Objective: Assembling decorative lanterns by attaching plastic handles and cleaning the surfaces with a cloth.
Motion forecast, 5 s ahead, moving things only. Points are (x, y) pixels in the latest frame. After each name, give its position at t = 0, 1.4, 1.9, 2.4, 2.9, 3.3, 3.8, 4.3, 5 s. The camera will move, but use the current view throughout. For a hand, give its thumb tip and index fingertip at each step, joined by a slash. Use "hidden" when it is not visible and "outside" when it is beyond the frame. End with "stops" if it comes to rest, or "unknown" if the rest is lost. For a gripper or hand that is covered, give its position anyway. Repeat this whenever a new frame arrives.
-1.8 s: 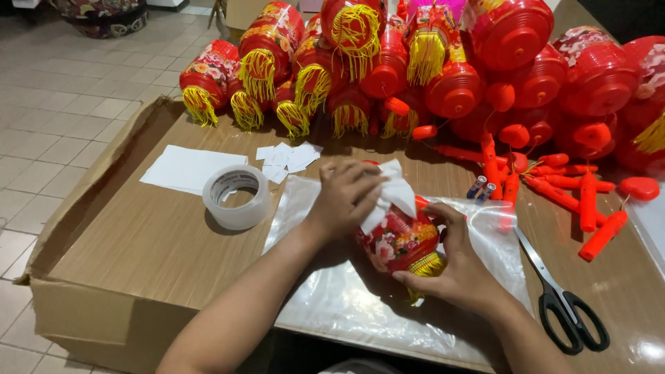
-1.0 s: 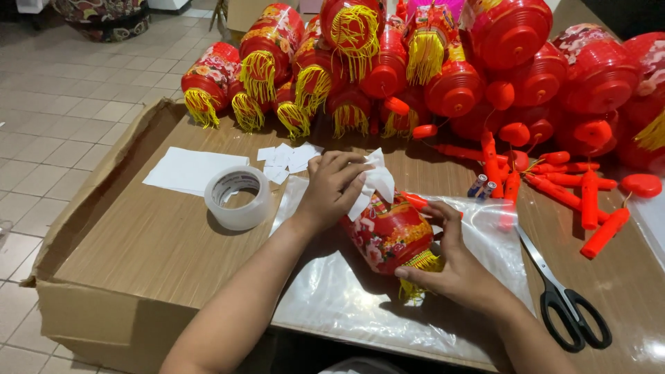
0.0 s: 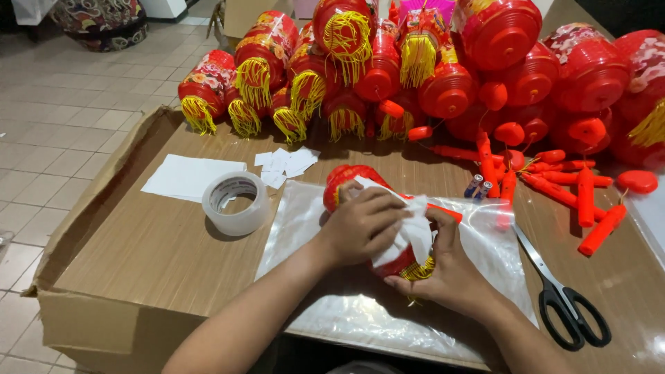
red floral lantern with yellow tassel and handle: (380, 223) (382, 221) (375, 212) (374, 208) (379, 229) (379, 218) (385, 233) (380, 235) (437, 210)
white wiping cloth: (405, 226) (408, 217) (413, 238) (378, 193) (361, 175) (405, 223) (378, 190) (368, 192) (410, 205)
left hand: (394, 221)/(406, 212) (399, 215)/(408, 200) (416, 240)/(427, 225) (371, 194)/(384, 183) (354, 174)/(361, 162) (402, 228)/(414, 214) (371, 192)/(379, 181) (365, 186)/(372, 181) (389, 214)/(405, 185)
right hand: (393, 286)/(422, 217) (390, 282)/(428, 208) (389, 289)/(431, 207) (390, 263)/(415, 213) (384, 289)/(410, 211) (388, 284)/(420, 209) (388, 277)/(412, 211) (388, 289)/(410, 209) (469, 221)/(476, 181)

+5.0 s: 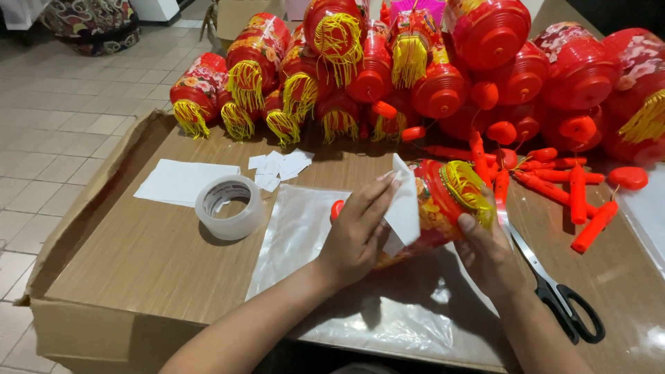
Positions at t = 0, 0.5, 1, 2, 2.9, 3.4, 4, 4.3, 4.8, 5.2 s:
red floral lantern with yellow tassel and handle: (430, 210) (421, 232) (439, 247) (432, 247) (434, 286) (434, 293) (436, 247) (437, 240) (431, 254) (439, 235)
white wiping cloth: (402, 206) (424, 211) (444, 196) (372, 171) (387, 186) (373, 210) (370, 197) (389, 206) (431, 213) (410, 203)
left hand: (381, 216)/(397, 186) (415, 205)/(438, 181) (420, 213)/(435, 171) (364, 189)/(374, 178) (374, 195)/(396, 194) (388, 201)/(397, 210) (377, 185)/(383, 186) (380, 200)/(383, 198) (428, 209)/(428, 201) (396, 210)/(400, 198)
right hand: (462, 220)/(468, 180) (426, 271)/(434, 208) (504, 196)/(448, 175) (479, 213)/(432, 202) (458, 243)/(422, 225) (446, 247)/(405, 219) (481, 211)/(443, 191) (469, 227)/(454, 180) (445, 244)/(439, 196) (462, 230)/(456, 190)

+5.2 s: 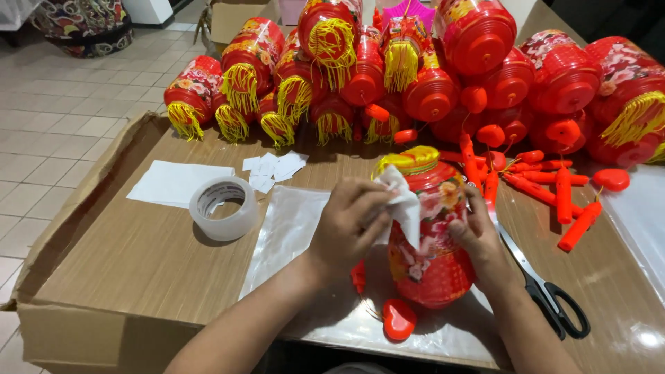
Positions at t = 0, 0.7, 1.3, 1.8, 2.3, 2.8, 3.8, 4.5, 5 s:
red floral lantern with yellow tassel and handle: (430, 234) (436, 275) (421, 258) (415, 252) (414, 250) (418, 248) (419, 245) (419, 247) (441, 208)
white wiping cloth: (402, 203) (373, 191) (430, 167) (401, 195) (389, 195) (384, 196) (394, 189) (393, 193) (372, 176)
left hand: (389, 209)/(392, 197) (400, 191)/(408, 191) (418, 162)/(427, 152) (401, 193)/(408, 187) (392, 192)/(397, 188) (387, 195)/(393, 186) (387, 189)/(397, 171) (387, 194)/(396, 180) (365, 181)/(371, 172)
right hand: (452, 228)/(447, 191) (469, 262)/(425, 206) (455, 245)/(428, 203) (443, 259)/(430, 193) (442, 262)/(435, 194) (443, 251)/(432, 195) (441, 241)/(432, 194) (442, 245)/(432, 194) (478, 183)/(438, 179)

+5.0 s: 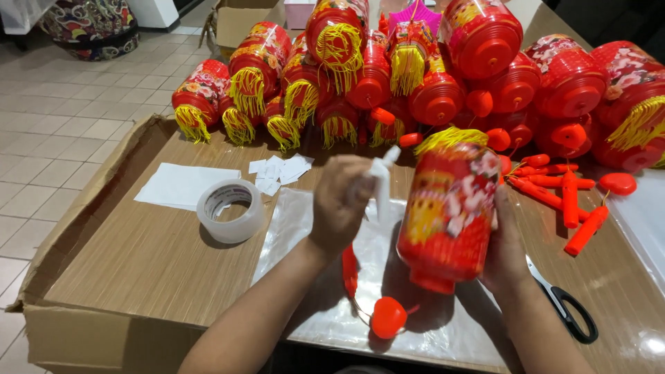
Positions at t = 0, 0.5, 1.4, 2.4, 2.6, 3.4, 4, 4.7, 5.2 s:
red floral lantern with yellow tassel and handle: (449, 213) (452, 202) (494, 188) (459, 198) (459, 198) (467, 195) (478, 192) (473, 194) (472, 195)
white wiping cloth: (380, 182) (446, 256) (437, 279) (426, 223) (424, 220) (404, 254) (416, 243) (417, 243) (434, 258)
left hand: (374, 186)/(380, 177) (439, 264)/(455, 253) (415, 244)/(420, 252) (454, 267)/(453, 270) (444, 256)/(442, 249) (402, 217)/(408, 222) (417, 252)/(411, 241) (418, 252)/(416, 242) (439, 277)/(441, 263)
right hand: (486, 188)/(446, 185) (519, 187)/(481, 173) (562, 197)/(514, 161) (514, 180)/(474, 170) (520, 179)/(492, 164) (531, 188)/(496, 172) (547, 186)/(501, 164) (539, 186)/(488, 170) (532, 182)/(488, 164)

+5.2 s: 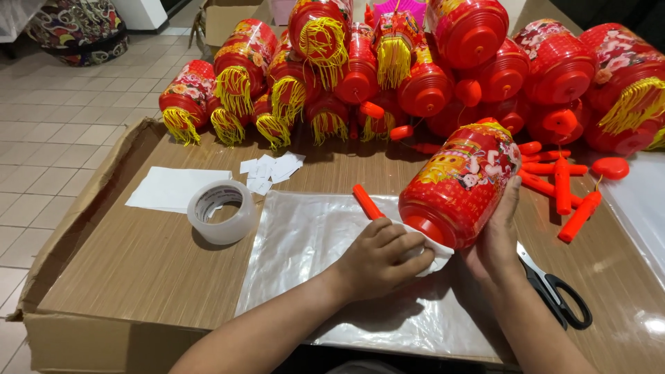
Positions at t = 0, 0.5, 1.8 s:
red floral lantern with yellow tassel and handle: (459, 185) (459, 187) (474, 181)
white wiping cloth: (424, 249) (420, 254) (397, 252)
left hand: (429, 268)/(431, 254) (421, 268)/(420, 250) (401, 211)/(404, 224)
right hand: (517, 169)/(475, 153) (518, 166)/(477, 152) (539, 175)/(493, 157)

